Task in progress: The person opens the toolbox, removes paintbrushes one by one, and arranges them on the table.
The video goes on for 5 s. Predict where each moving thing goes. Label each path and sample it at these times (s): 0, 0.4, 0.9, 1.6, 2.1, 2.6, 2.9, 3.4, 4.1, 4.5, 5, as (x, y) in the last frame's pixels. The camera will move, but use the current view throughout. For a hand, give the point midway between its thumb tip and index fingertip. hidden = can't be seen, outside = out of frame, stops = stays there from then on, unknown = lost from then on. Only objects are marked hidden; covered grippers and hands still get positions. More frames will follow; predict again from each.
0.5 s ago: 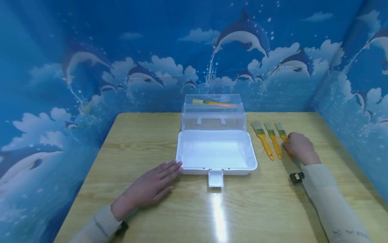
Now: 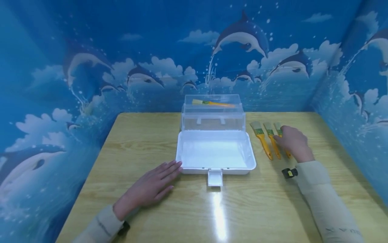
right hand: (278, 134) (270, 126) (252, 114) (233, 103) (223, 99) (220, 99) (217, 101) (215, 102) stops

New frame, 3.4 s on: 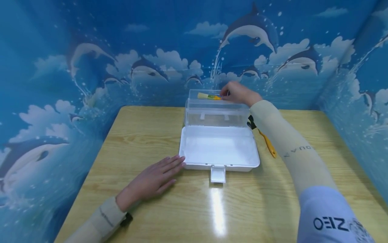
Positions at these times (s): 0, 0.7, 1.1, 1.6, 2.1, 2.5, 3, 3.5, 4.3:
yellow-handled paintbrush: (218, 98) (219, 98) (219, 98) (219, 98) (220, 95) (222, 92) (223, 94) (225, 96) (233, 97)
right hand: (220, 98) (220, 99) (219, 99) (220, 99) (221, 96) (223, 94) (224, 96) (227, 97) (235, 100)

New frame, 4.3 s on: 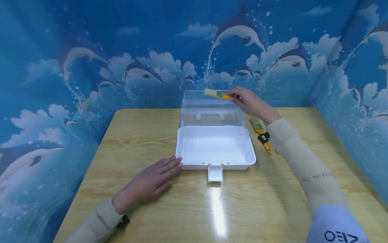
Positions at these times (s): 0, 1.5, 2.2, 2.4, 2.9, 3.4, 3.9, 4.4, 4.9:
yellow-handled paintbrush: (226, 97) (253, 109) (260, 116) (262, 117) (267, 121) (273, 124) (281, 125) (284, 126) (287, 127)
right hand: (228, 99) (254, 111) (262, 117) (263, 118) (268, 121) (274, 125) (282, 126) (285, 128) (289, 128)

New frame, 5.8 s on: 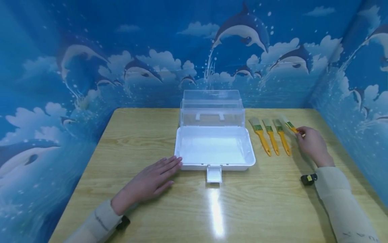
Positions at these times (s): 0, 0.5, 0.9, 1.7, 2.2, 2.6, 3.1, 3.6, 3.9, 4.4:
right hand: (296, 132) (300, 134) (299, 136) (298, 138) (295, 141) stops

